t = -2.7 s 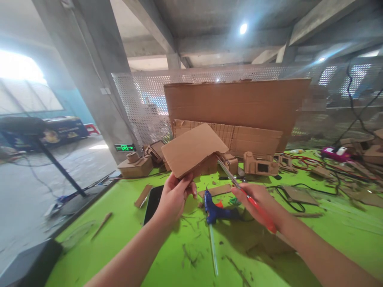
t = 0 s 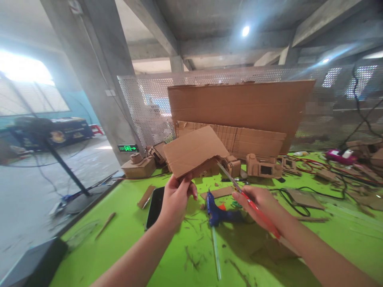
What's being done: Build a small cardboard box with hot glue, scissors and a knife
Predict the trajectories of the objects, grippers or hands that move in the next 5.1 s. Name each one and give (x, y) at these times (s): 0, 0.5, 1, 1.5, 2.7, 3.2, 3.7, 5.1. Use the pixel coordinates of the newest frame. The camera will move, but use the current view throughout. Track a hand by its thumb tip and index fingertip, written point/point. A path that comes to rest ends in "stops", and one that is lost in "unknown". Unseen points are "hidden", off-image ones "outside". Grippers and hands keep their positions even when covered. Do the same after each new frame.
left hand: (194, 175)/(191, 176) (194, 175)/(191, 175) (193, 175)/(191, 176) (194, 175)/(191, 176) (194, 175)/(192, 176) (197, 176)/(193, 177) (190, 167)/(189, 166) (187, 169)/(187, 166)

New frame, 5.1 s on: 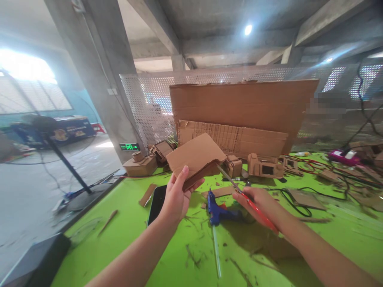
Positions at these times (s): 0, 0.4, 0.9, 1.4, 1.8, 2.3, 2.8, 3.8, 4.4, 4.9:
right hand: (234, 195)/(247, 206) (234, 194)/(249, 206) (233, 196)/(252, 208) (233, 196)/(250, 208) (233, 197)/(249, 208) (234, 196)/(249, 207) (235, 196)/(248, 205) (235, 196)/(251, 206) (237, 195)/(250, 200) (239, 197)/(247, 195)

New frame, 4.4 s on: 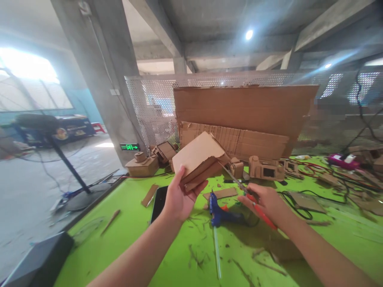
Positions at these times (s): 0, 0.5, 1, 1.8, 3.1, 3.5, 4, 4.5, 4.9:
small cardboard box: (200, 160) (200, 164) (192, 160) (225, 173) (208, 165) (209, 166) (221, 171) (224, 171) (223, 173)
scissors with red and yellow handles: (250, 197) (252, 197) (254, 194) hidden (259, 201) stops
narrow cardboard strip: hidden (202, 180) (198, 173) (231, 208) (242, 177) (233, 182) (235, 192) stops
left hand: (186, 167)/(192, 166) (185, 170)/(190, 171) (182, 167)/(188, 166) (207, 179)/(221, 186) (190, 171)/(203, 172) (192, 172)/(203, 174) (202, 177)/(212, 184) (210, 178)/(207, 178) (215, 182)/(209, 177)
right hand: (240, 197)/(252, 202) (242, 198)/(249, 197) (252, 197)/(257, 194) (242, 190)/(240, 192) (254, 175)/(259, 178) (241, 187)/(241, 182) (243, 185)/(237, 182) (249, 180)/(248, 187) (247, 182)/(244, 181)

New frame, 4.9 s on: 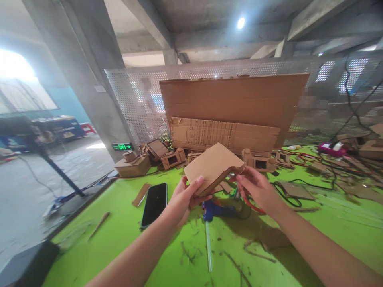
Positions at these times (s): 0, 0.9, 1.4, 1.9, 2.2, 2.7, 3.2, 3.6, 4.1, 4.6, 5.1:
small cardboard box: (213, 168) (219, 180) (227, 183) (225, 193) (226, 194) (226, 195) (224, 195) (223, 195) (213, 183) (205, 176) (195, 170)
blue hot glue gun: (214, 210) (214, 210) (214, 210) (214, 210) (214, 210) (214, 210) (214, 210) (214, 210) (214, 210) (218, 211) (236, 178)
left hand: (204, 178)/(199, 173) (200, 177)/(206, 182) (200, 177)/(212, 181) (219, 206)/(206, 176) (220, 209)/(207, 185) (220, 215)/(206, 179) (218, 210)/(210, 186) (218, 210)/(212, 186) (209, 198)/(201, 178) (205, 190)/(197, 173) (194, 179)/(185, 165)
right hand: (237, 175)/(235, 175) (232, 190)/(244, 159) (236, 195)/(240, 175) (233, 206)/(236, 180) (234, 208)/(238, 183) (233, 211)/(237, 183) (233, 210)/(236, 183) (232, 210)/(235, 183) (228, 195)/(232, 169) (232, 221)/(214, 200) (233, 184)/(230, 185)

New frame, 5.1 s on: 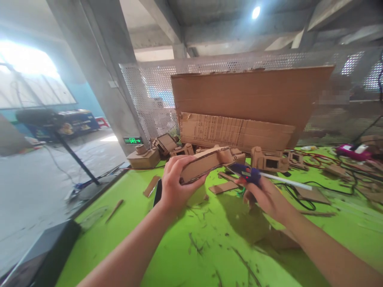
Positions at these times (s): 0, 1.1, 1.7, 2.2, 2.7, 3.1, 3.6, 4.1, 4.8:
blue hot glue gun: (247, 175) hidden (246, 183) (245, 185) (246, 182) (244, 183) (245, 184) (248, 181) (222, 224)
left hand: (203, 174)/(195, 159) (208, 179)/(205, 165) (207, 178)/(204, 165) (209, 179)/(206, 167) (209, 180)/(208, 168) (209, 181)/(210, 170) (208, 179)/(208, 169) (205, 176)/(204, 165) (209, 179)/(204, 165)

